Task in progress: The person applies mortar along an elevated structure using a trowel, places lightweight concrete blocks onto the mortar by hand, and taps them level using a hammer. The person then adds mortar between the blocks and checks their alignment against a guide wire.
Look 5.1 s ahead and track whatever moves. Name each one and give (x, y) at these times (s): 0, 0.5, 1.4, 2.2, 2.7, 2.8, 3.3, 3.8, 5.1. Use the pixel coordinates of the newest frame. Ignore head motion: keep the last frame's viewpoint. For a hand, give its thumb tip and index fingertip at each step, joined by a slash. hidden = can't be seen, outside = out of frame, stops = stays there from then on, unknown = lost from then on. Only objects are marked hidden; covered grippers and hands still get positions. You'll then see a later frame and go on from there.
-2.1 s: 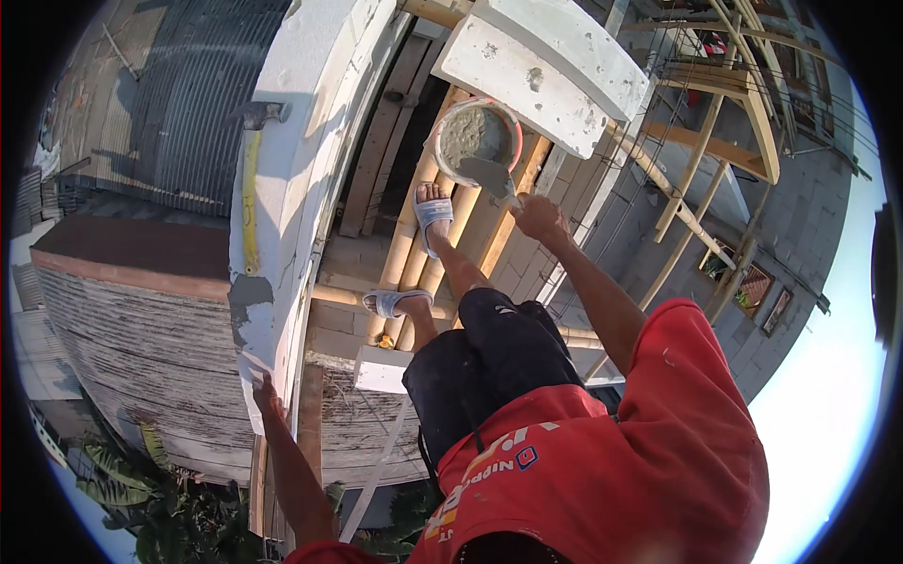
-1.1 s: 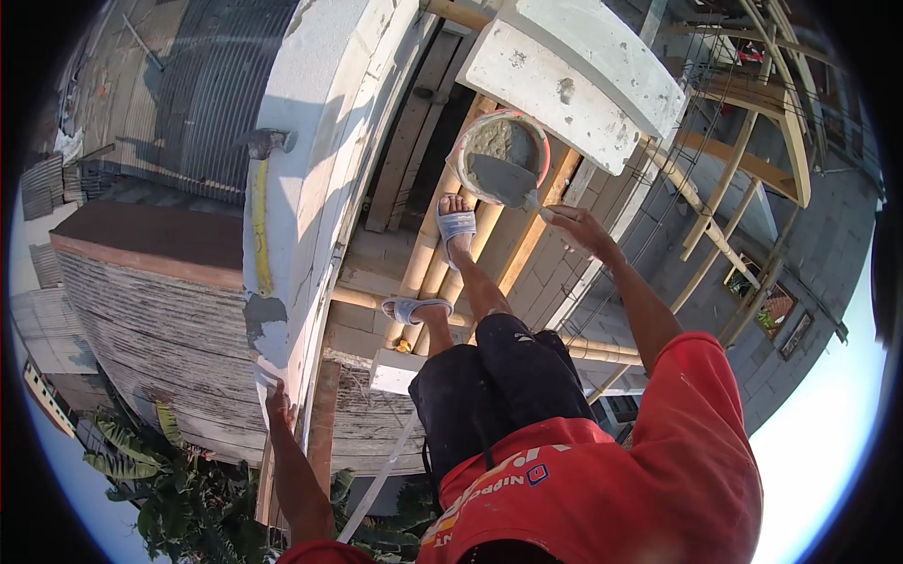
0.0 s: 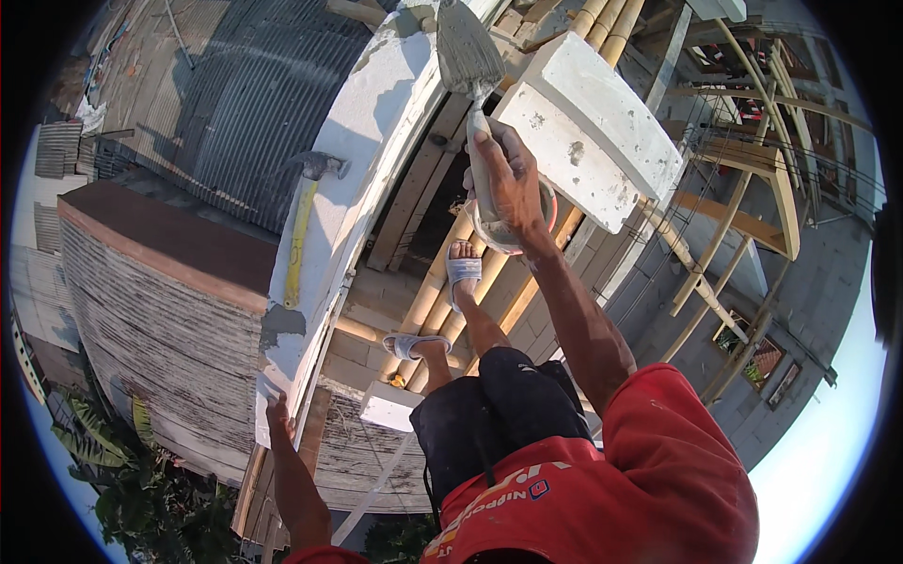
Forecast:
metal mortar trowel: (473, 76) (419, 113) (432, 146) (490, 342) (515, 279) (514, 263) (506, 251) stops
left hand: (281, 391)/(268, 394) (282, 391)/(269, 395) (291, 384)/(276, 388) (286, 370)/(285, 378) (284, 379)/(285, 378) (284, 382)/(283, 377) (301, 387)/(295, 385) (295, 374)/(276, 380) (299, 364)/(275, 377)
right hand: (484, 137)/(478, 128) (464, 131)/(450, 151) (482, 184)/(478, 206) (484, 371)/(487, 371) (509, 313)/(516, 301) (517, 297)/(527, 281) (502, 326)/(521, 299) (495, 379)/(508, 364) (483, 352)/(491, 334)

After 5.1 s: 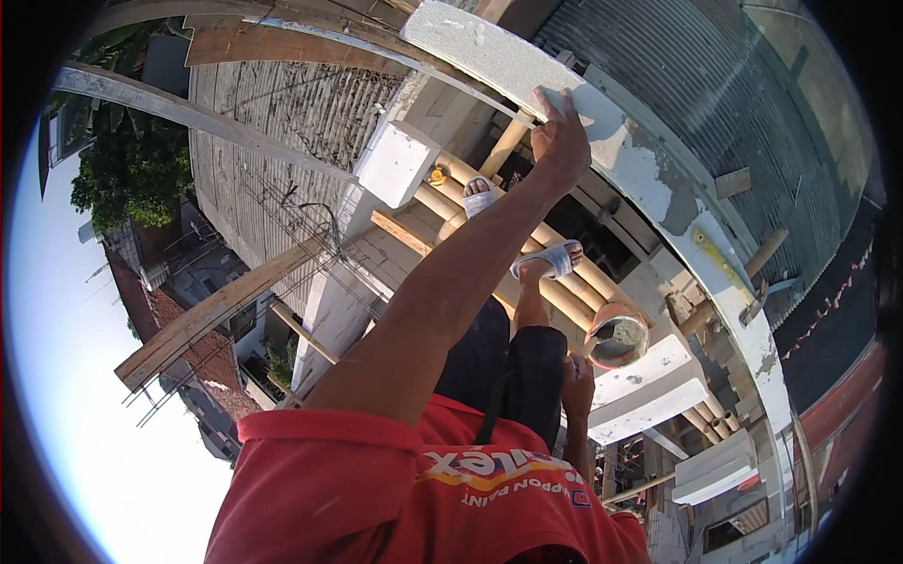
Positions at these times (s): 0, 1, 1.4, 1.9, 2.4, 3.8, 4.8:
thin guide string: hidden hidden hidden hidden hidden (407, 19) (371, 2)
left hand: (582, 145)/(563, 94) (330, 36)/(339, 36) (332, 24)/(339, 26) (327, 13)/(334, 16) outside (300, 20)/(297, 13) (286, 11)/outside
right hand: (570, 359)/(572, 356) (380, 10)/(391, 8) (355, 5)/(364, 8) (356, 11)/(371, 11) (376, 8)/(384, 10) (371, 8)/outside (393, 2)/outside

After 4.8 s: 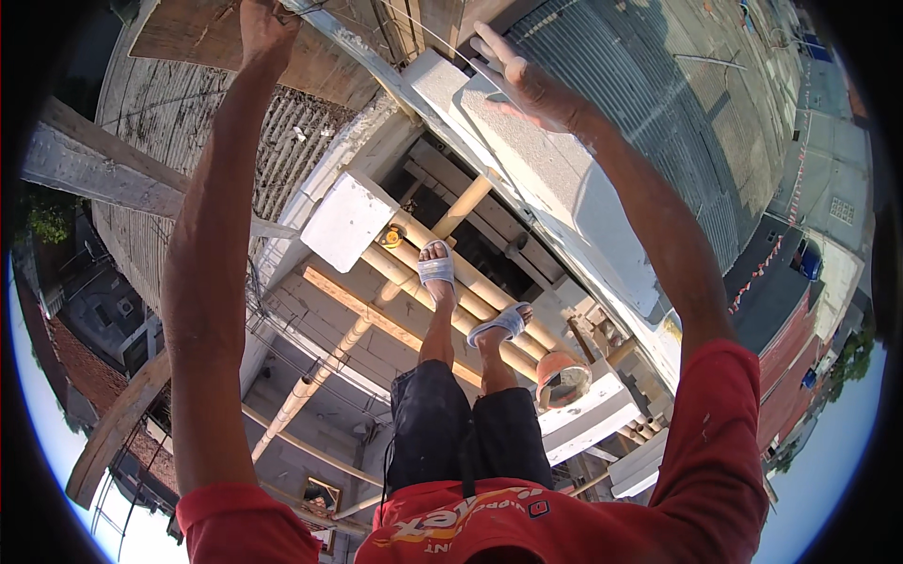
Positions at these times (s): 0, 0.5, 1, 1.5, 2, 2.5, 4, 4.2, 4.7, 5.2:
thin guide string: (440, 38) (444, 38) (422, 33) (443, 37) (425, 34) (427, 38) (454, 62) (460, 64) (466, 67) (482, 86)
left hand: (286, 0)/outside (283, 14)/outside outside outside (268, 7)/outside (278, 11)/(277, 26) (322, 40)/(322, 45) (335, 46)/(326, 45) outside (312, 16)/(309, 25)
right hand: (533, 84)/(484, 32) (505, 79)/(472, 28) (501, 81)/(474, 31) (494, 84)/(474, 35) (488, 74)/(469, 32) (479, 68)/(487, 15) (354, 56)/(346, 47) (376, 55)/(363, 53) (384, 52)/(372, 46) (361, 19)/(352, 16)

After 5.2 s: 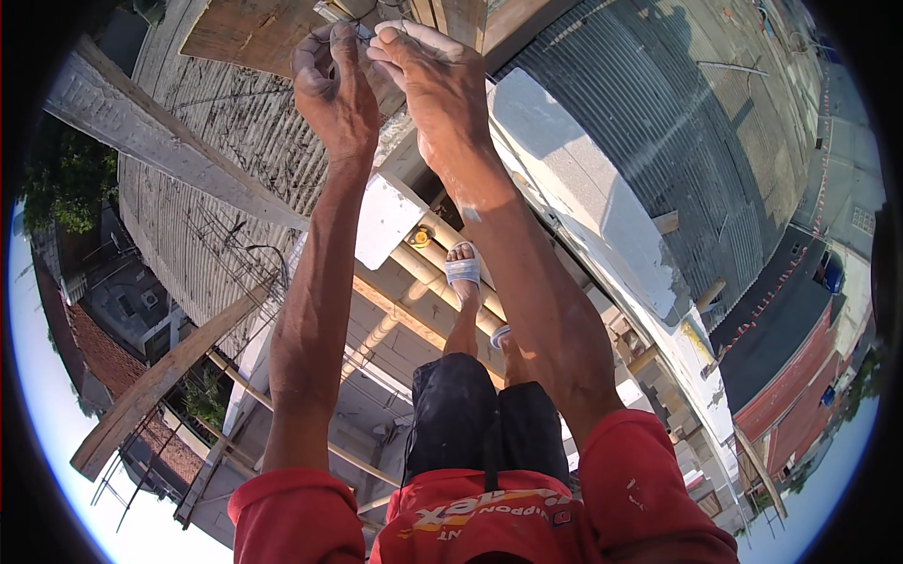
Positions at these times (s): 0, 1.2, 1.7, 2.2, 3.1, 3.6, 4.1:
left hand: (350, 28)/(347, 35) (414, 86)/(402, 72) (445, 148)/(438, 128) (399, 229)/(393, 208) (421, 325)/(419, 325) (420, 228)/(391, 243) (427, 238)/(402, 251)
right hand: (395, 32)/(386, 29) (310, 86)/(313, 72) (374, 95)/(364, 80) (408, 55)/(404, 54) (498, 401)/(500, 387) (537, 399)/(544, 383) (538, 397)/(545, 379)

